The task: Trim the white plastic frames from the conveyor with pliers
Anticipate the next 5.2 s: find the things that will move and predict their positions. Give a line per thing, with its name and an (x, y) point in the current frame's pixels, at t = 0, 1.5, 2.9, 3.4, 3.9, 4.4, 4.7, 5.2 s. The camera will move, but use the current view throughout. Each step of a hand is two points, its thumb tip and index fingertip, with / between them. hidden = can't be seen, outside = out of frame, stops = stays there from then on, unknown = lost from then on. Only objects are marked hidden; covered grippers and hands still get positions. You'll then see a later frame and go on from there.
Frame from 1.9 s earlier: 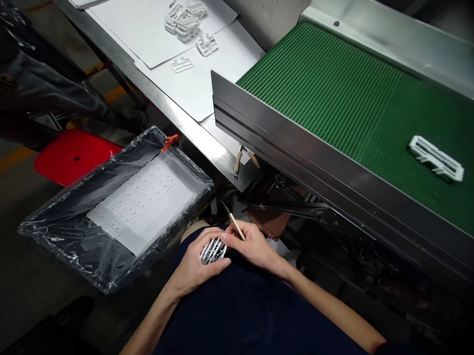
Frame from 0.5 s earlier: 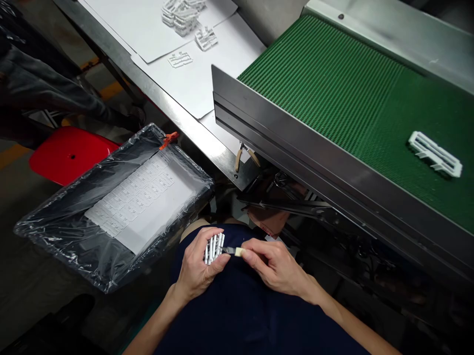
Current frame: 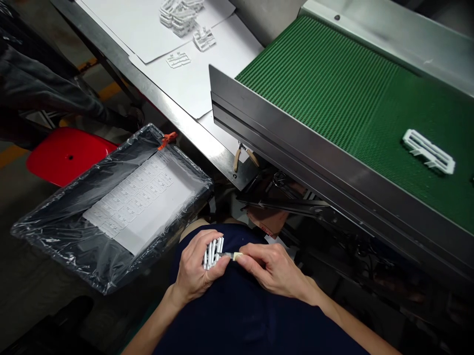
wooden-handled trimming knife: (235, 256) (234, 230) (235, 254) (234, 250) (231, 236) (235, 230) (235, 233) (235, 256)
left hand: (225, 254)/(222, 237) (231, 266)/(225, 237) (227, 254)/(225, 238) (224, 247)/(222, 235) (232, 255)/(224, 236) (235, 269)/(224, 237) (231, 265)/(225, 241) (228, 256)/(225, 241)
right hand: (241, 259)/(246, 271) (223, 239)/(225, 243) (243, 256)/(240, 264) (241, 253)/(241, 262) (224, 244)/(232, 253) (225, 242)/(228, 242) (226, 245)/(228, 244) (243, 258)/(242, 266)

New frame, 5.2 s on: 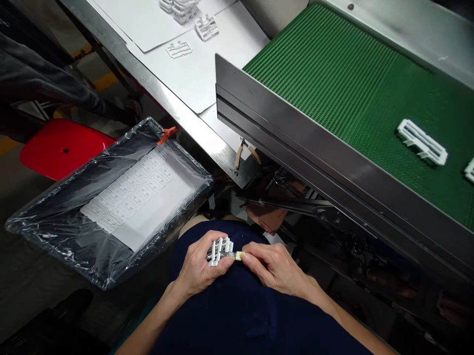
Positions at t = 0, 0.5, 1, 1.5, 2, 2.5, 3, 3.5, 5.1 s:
stack of white plastic frames: (220, 250) (220, 252) (220, 248) (219, 253) (225, 256) (224, 252) (223, 252) (223, 253) (206, 244)
wooden-handled trimming knife: (237, 255) (238, 257) (241, 249) (239, 234) (241, 237) (242, 236) (240, 257) (240, 259) (220, 220)
left hand: (231, 256)/(227, 240) (231, 257)/(227, 239) (232, 253)/(226, 237) (231, 267)/(224, 244) (244, 281)/(230, 251) (242, 264)/(229, 246) (235, 257)/(226, 244) (234, 257)/(226, 245) (196, 213)/(218, 223)
right hand: (246, 257)/(244, 265) (246, 260)/(248, 269) (247, 254)/(246, 259) (229, 249)/(232, 248) (231, 253)/(233, 250) (232, 247)/(233, 249) (246, 257)/(246, 267) (245, 258)/(250, 271) (211, 240)/(213, 231)

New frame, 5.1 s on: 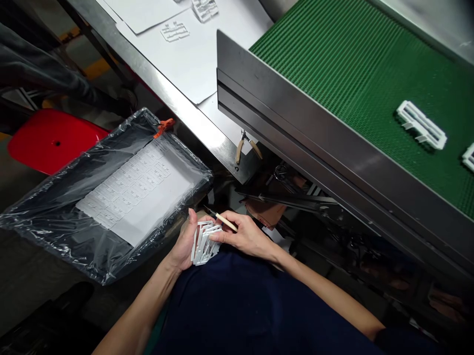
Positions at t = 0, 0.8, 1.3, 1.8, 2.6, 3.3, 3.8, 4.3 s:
stack of white plastic frames: (206, 243) (206, 242) (208, 242) (208, 241) (220, 247) (223, 251) (224, 253) (218, 242)
wooden-handled trimming knife: (221, 219) (222, 222) (223, 216) (233, 150) (232, 143) stops
left hand: (195, 210)/(218, 220) (194, 207)/(214, 221) (222, 237)/(220, 221) (218, 231)/(213, 222) (234, 247)/(235, 235) (239, 254)/(238, 245) (241, 256)/(237, 244) (235, 240)/(228, 230)
right hand: (211, 239)/(214, 229) (210, 241)/(207, 217) (215, 226)/(213, 224) (233, 154)/(231, 148) (227, 221)/(231, 227) (232, 225)/(240, 230) (243, 220)/(245, 223) (231, 226)/(231, 226)

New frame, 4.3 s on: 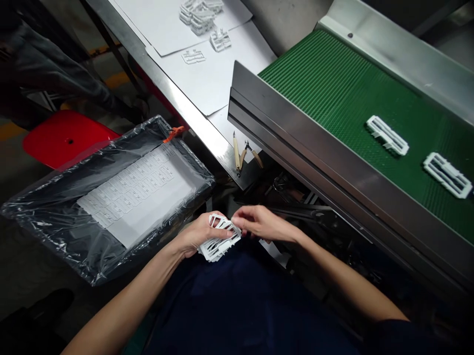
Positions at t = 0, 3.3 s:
left hand: (235, 236)/(229, 228) (138, 193)/(134, 193)
right hand: (233, 222)/(232, 224) (198, 189)/(197, 188)

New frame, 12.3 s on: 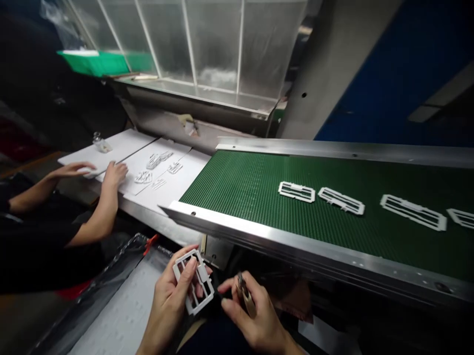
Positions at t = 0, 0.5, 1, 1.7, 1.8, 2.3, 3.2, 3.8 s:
beige-handled cutting pliers: (244, 292) (222, 301) (227, 317) (233, 339) (236, 335) (235, 336) (253, 307) (249, 315)
white slotted plastic frame: (193, 281) (192, 323) (198, 337) outside outside outside (216, 353) outside
left hand: (198, 260)/(196, 249) (170, 308)/(178, 302) (183, 314)/(183, 328) (199, 348)/outside (201, 348)/outside (205, 345)/outside (213, 308)/(231, 312) (215, 306)/(241, 321)
right hand: (226, 304)/(228, 297) (208, 314)/(215, 312) (215, 327)/(222, 322) (236, 352)/(227, 335) (248, 341)/(233, 325) (256, 337)/(246, 323) (263, 312)/(259, 300) (266, 320)/(260, 308)

